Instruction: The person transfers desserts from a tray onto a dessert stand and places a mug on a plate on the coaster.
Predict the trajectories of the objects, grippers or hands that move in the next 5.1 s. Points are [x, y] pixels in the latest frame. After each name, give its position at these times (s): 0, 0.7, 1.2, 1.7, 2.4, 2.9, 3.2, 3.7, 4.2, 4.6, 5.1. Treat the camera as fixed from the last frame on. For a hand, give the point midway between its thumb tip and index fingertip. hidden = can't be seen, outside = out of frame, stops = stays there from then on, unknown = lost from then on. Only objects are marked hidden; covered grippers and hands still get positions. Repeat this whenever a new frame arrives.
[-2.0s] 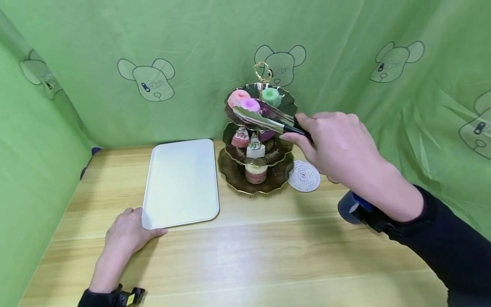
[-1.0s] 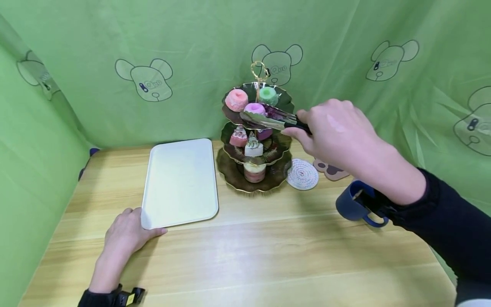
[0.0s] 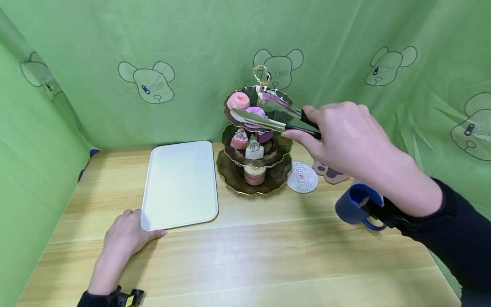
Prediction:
metal tongs with black handle: [288, 119] [228, 146] [206, 174] [193, 181] [189, 182] stops
left hand: [156, 222] [156, 223] [156, 223] [157, 222] [157, 224] [157, 223] [156, 223] [156, 223] [167, 203] [195, 191] [232, 188]
right hand: [296, 122] [236, 148] [210, 174] [199, 184] [194, 181] [191, 188] [192, 189] [193, 189] [228, 185] [279, 180] [298, 182]

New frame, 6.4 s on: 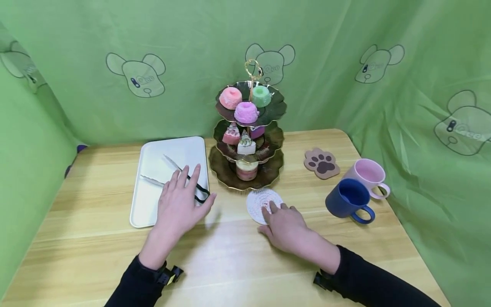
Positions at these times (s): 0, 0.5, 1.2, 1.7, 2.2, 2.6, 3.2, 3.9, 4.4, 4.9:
round white woven coaster: [265, 206] [245, 211] stops
dark blue mug: [348, 198] [348, 198] [348, 198] [348, 198] [347, 199] [343, 196] [302, 192] [258, 198] [248, 203] [248, 203]
left hand: [209, 179] [208, 180] [205, 179] [199, 179] stops
right hand: [262, 218] [245, 226] [310, 187] [380, 205] [366, 214] [360, 214] [322, 207] [279, 210] [269, 214] [267, 215]

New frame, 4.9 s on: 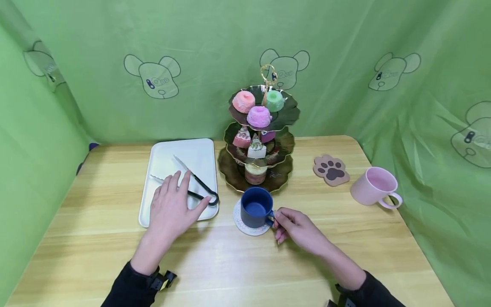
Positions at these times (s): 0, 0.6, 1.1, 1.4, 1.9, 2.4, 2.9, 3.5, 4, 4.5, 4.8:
brown paw-shaped coaster: [331, 170] [331, 170] [331, 169] [324, 177] [310, 195] [306, 200] stops
pink mug: [374, 185] [374, 185] [374, 185] [374, 185] [374, 185] [374, 185] [374, 185] [374, 185] [378, 188] [373, 188] [356, 185]
right hand: [276, 220] [318, 179] [322, 175] [316, 185] [303, 207] [301, 211] [373, 178] [407, 198] [391, 205] [387, 203] [372, 201]

